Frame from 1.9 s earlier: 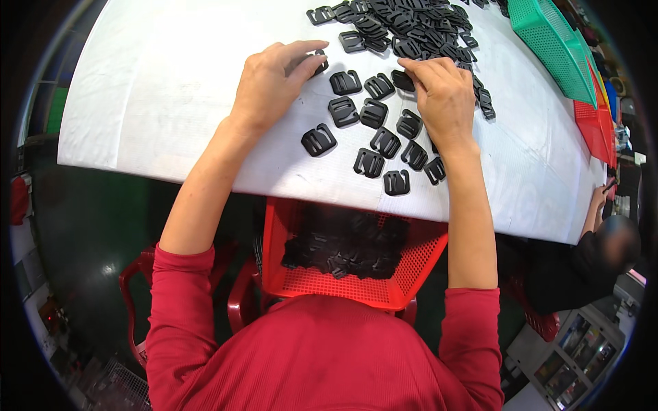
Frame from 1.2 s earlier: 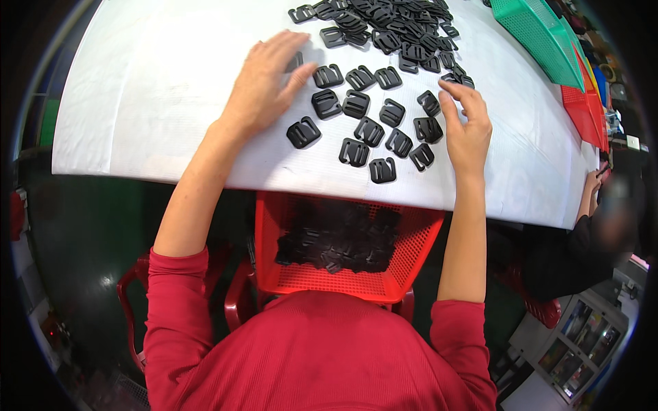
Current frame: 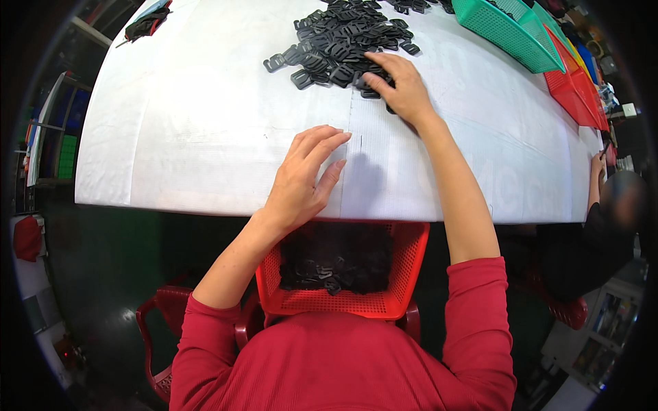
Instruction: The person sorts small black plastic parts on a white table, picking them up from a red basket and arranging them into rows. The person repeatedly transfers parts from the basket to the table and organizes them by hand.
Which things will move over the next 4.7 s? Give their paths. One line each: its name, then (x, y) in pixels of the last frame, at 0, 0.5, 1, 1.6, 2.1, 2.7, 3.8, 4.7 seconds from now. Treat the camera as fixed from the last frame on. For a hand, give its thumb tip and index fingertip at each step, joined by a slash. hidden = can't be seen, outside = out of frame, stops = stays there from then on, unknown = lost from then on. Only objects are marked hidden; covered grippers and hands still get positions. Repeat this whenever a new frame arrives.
black plastic buckle: hidden (305, 149) (323, 186) stops
black plastic buckle: hidden hidden hidden (366, 115) (404, 100) stops
black plastic buckle: hidden hidden hidden hidden (432, 126) (447, 126) stops
left hand: (337, 164)/(347, 137) (306, 178)/(310, 149) (308, 154)/(309, 132) (324, 102)/(321, 91) (339, 98)/(341, 86) (334, 101)/(333, 83) (385, 121)/(388, 104) (284, 134)/(291, 122)
right hand: (365, 80)/(370, 57) (385, 169)/(381, 151) (337, 141)/(335, 124) (388, 104)/(385, 93) (411, 101)/(414, 88) (446, 120)/(447, 113) (437, 161)/(440, 148) (408, 149)/(411, 130)

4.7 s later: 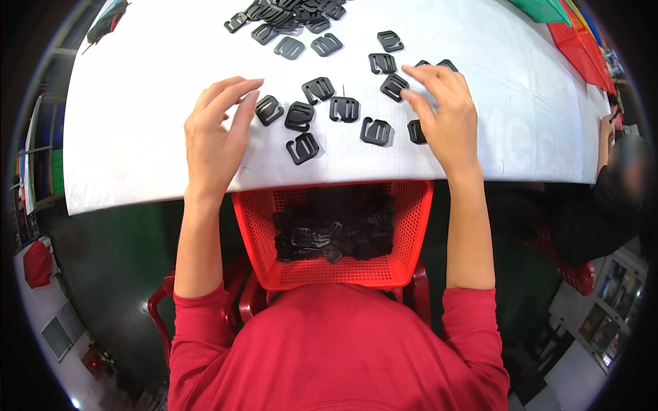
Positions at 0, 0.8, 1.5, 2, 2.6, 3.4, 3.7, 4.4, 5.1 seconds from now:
black plastic buckle: hidden hidden hidden hidden hidden (347, 142) (326, 138) stops
black plastic buckle: hidden hidden hidden hidden hidden (361, 109) (367, 123) stops
left hand: (254, 95)/(260, 81) (294, 145)/(268, 88) (359, 163)/(352, 65) (298, 140)/(302, 98) (335, 38)/(345, 21) (335, 155)/(342, 132) (324, 114)/(325, 91) (330, 59)/(332, 41) (354, 51)/(358, 39)
right hand: (403, 98)/(405, 75) (442, 113)/(474, 82) (343, 99)/(347, 65) (368, 157)/(360, 131) (360, 127)/(363, 94) (366, 121)/(370, 104) (374, 118)/(375, 109) (388, 67)/(387, 55) (408, 22)/(409, 17)

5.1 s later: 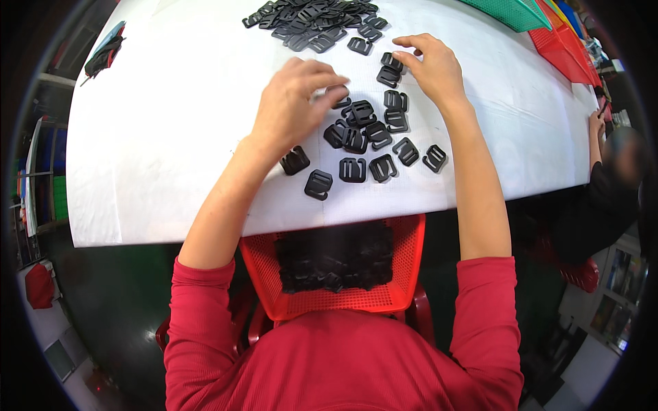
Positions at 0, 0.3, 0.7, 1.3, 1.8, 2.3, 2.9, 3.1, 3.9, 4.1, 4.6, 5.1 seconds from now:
black plastic buckle: (389, 76) (409, 67) (413, 67) (413, 67) (413, 67) (413, 67) hidden hidden hidden hidden hidden hidden
left hand: (340, 94)/(343, 81) (360, 109)/(368, 92) (351, 99)/(363, 85) (386, 136)/(392, 118) (329, 126)/(338, 110) (330, 169)/(311, 102) (365, 135)/(352, 52) (373, 128)/(362, 45) (371, 199)/(371, 140) (361, 239)/(367, 192) (369, 162)/(377, 131) (287, 41)/(268, 22)
right hand: (390, 56)/(391, 50) (399, 78)/(397, 67) (400, 115)/(402, 100) (406, 157)/(409, 143) (412, 166)/(415, 151) (438, 152)/(460, 125) (373, 57)/(381, 32) (377, 56)/(377, 39) (371, 148)/(367, 126) (368, 197)/(361, 179) (406, 65)/(399, 57) (358, 19)/(373, 5)

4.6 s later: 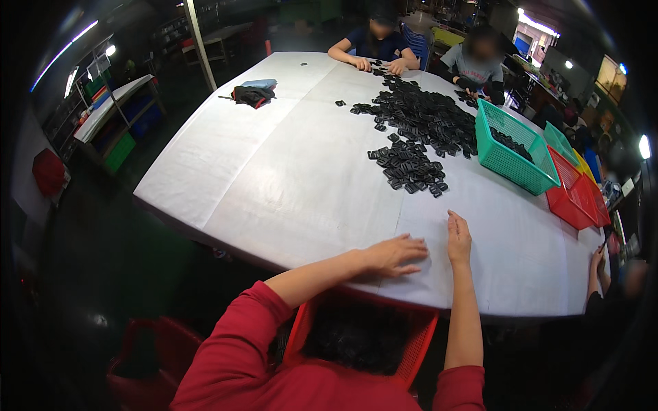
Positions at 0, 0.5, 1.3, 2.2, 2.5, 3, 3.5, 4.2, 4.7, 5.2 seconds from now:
black plastic buckle: hidden hidden hidden (373, 248) (360, 258) (385, 254) (377, 264) (377, 264) hidden hidden
left hand: (414, 273)/(424, 256) (388, 181)/(381, 162) (384, 271)/(395, 266) (370, 257)/(377, 242) (359, 264)/(366, 250) (381, 258)/(389, 246) (393, 235)/(398, 226) (371, 257)/(382, 230) (392, 333)/(416, 313) (399, 266)/(409, 255)
right hand: (452, 218)/(450, 213) (432, 181)/(443, 173) (415, 259)/(418, 243) (410, 256)/(413, 246) (409, 263)/(409, 252) (425, 265)/(426, 256) (416, 242)/(415, 233) (412, 264)/(420, 246) (464, 271)/(467, 261) (432, 265)/(439, 248)

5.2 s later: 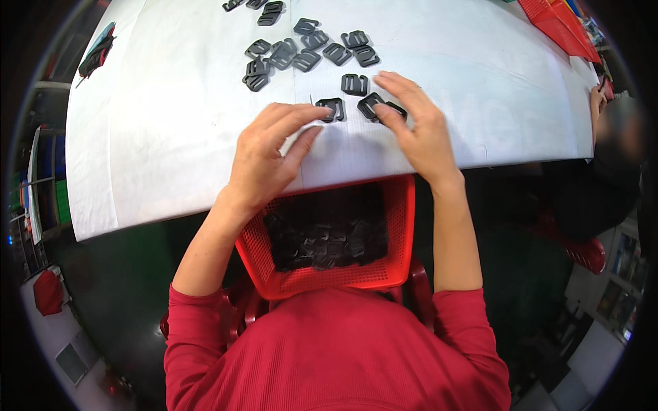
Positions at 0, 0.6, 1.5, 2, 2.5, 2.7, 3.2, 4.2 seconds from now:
black plastic buckle: (330, 110) (331, 144) stops
black plastic buckle: (371, 107) (365, 136) stops
left hand: (317, 133)/(325, 112) (325, 101)/(326, 92) (307, 67)/(307, 51) (287, 31)/(284, 22) (327, 43)/(344, 30) (254, 32)/(265, 17) (268, 76)/(254, 51) (303, 51)/(295, 23)
right hand: (374, 110)/(377, 80) (369, 76)/(369, 67) (325, 46)/(322, 38) (309, 34)/(304, 25) (351, 19)/outside (334, 12)/outside (305, 75)/(302, 66) (354, 35)/(353, 16)

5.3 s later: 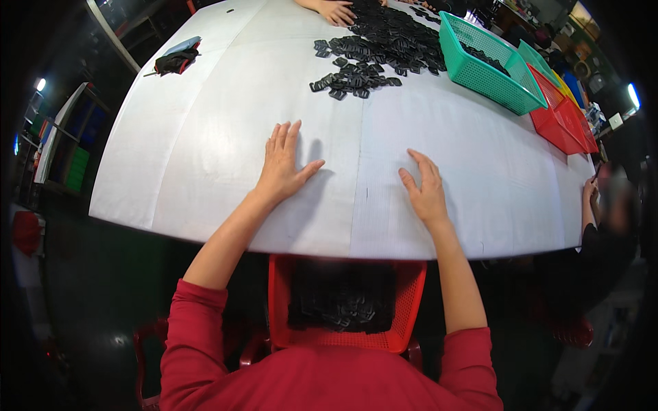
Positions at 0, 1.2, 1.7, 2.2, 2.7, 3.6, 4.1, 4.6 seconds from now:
black plastic buckle: hidden hidden (367, 196) (348, 203) (329, 210) (328, 219) stops
black plastic buckle: hidden hidden hidden hidden hidden (397, 171) (387, 186) (385, 182)
left hand: (318, 162)/(298, 123) (347, 174)/(361, 142) (348, 205)/(358, 192) (379, 207)/(391, 184) (320, 206)/(327, 191) (303, 190)/(303, 171) stops
right hand: (402, 171)/(410, 153) (365, 177)/(362, 155) (392, 215)/(395, 200) (397, 205)/(401, 191) (382, 203)/(383, 188) (377, 238)/(377, 225) (393, 185)/(394, 173) (402, 174)/(401, 166)

